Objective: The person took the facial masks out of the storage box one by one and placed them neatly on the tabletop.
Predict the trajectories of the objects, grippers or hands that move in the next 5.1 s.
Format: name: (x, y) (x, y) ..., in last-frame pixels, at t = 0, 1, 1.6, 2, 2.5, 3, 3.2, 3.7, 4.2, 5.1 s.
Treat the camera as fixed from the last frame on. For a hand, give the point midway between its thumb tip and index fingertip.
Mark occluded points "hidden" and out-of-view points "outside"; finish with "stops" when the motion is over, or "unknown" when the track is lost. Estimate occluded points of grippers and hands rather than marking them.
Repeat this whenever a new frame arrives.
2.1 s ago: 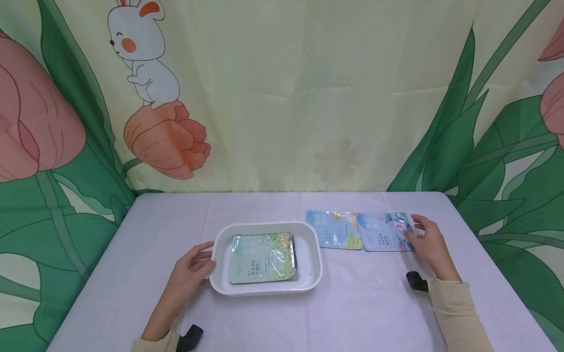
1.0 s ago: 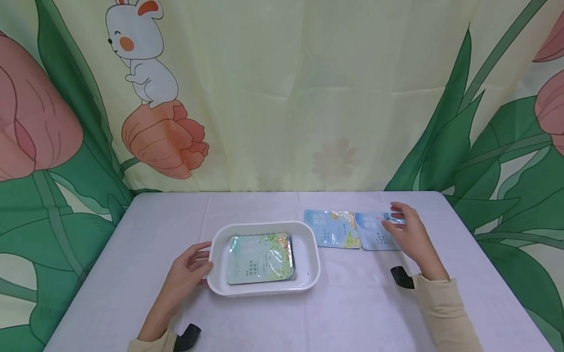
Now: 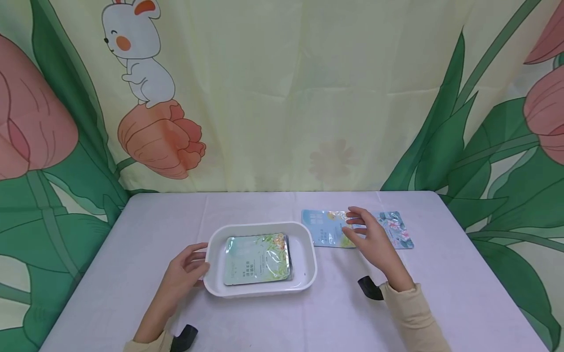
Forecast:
right hand: (349, 220) (308, 236) (289, 242) (283, 248) (279, 252) (280, 254) (280, 253) (278, 253) (274, 254) (273, 256)

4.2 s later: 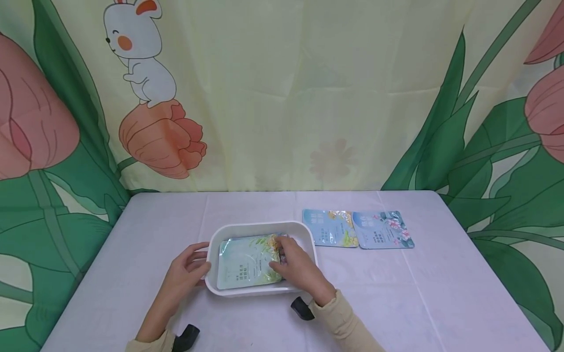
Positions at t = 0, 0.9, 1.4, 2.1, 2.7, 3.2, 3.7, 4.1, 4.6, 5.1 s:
green facial mask packet: (250, 262) (249, 264) (248, 265) (252, 264) (256, 262) (261, 259) (267, 254) (275, 251) (285, 247) (297, 244)
right hand: (275, 254) (274, 255) (271, 256) (273, 253) (278, 249) (287, 243) (294, 239) (302, 236) (313, 234) (324, 233)

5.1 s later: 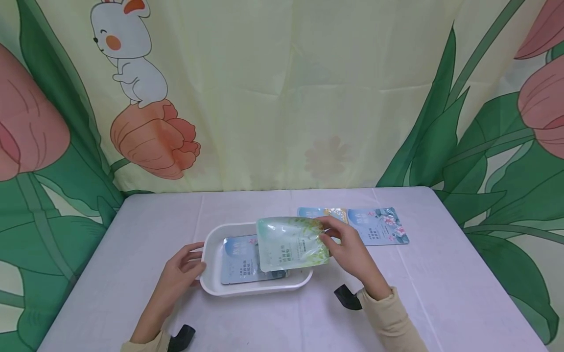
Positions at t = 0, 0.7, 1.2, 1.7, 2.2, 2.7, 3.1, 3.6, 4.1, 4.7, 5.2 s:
green facial mask packet: (292, 242) (308, 239) (319, 237) (331, 238) (345, 237) (356, 239) (358, 242) (355, 249) (348, 254) (341, 257) (334, 259)
right hand: (319, 231) (337, 227) (348, 226) (360, 228) (376, 228) (388, 228) (390, 232) (384, 239) (374, 243) (366, 247) (359, 251)

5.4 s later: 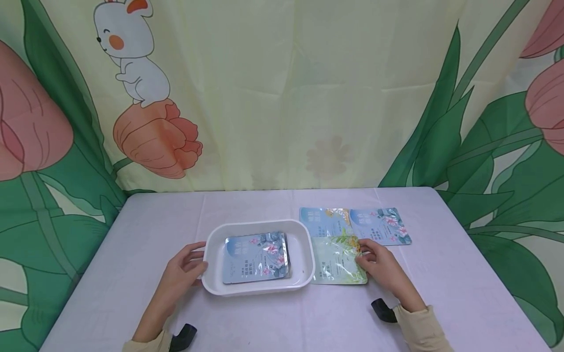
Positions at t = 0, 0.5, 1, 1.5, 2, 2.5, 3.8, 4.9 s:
right hand: (360, 253) (361, 254) (362, 247) (355, 239) (340, 235) (324, 236) (291, 243) (274, 252)

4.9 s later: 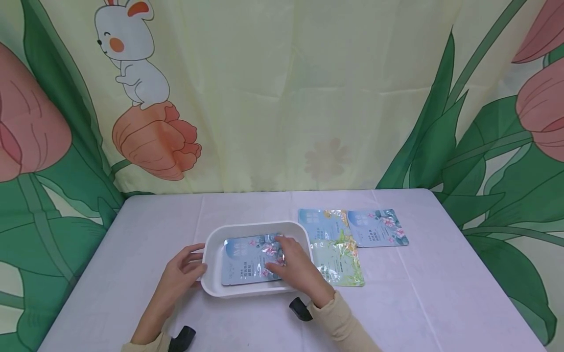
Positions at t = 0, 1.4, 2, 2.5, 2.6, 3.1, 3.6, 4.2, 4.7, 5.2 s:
blue facial mask packet with pink flowers: (254, 260) (245, 265) (244, 266) (245, 264) (246, 263) (246, 263) (250, 262) (257, 258) (265, 254) (274, 251)
right hand: (273, 253) (270, 252) (265, 258) (267, 252) (268, 251) (270, 250) (273, 246) (281, 243) (290, 239) (300, 237)

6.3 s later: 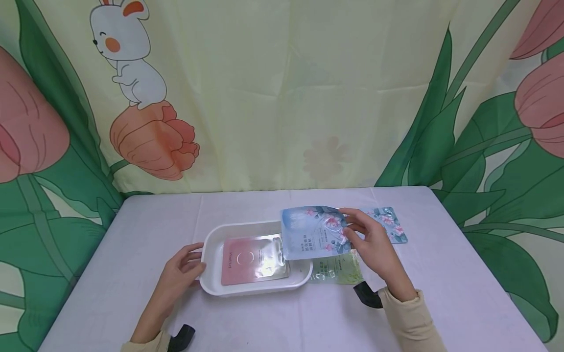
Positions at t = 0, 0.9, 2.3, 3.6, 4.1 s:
blue facial mask packet with pink flowers: (316, 232) (343, 233) (372, 242) (386, 255) (387, 257)
right hand: (344, 223) (373, 223) (402, 229) (416, 243) (414, 249)

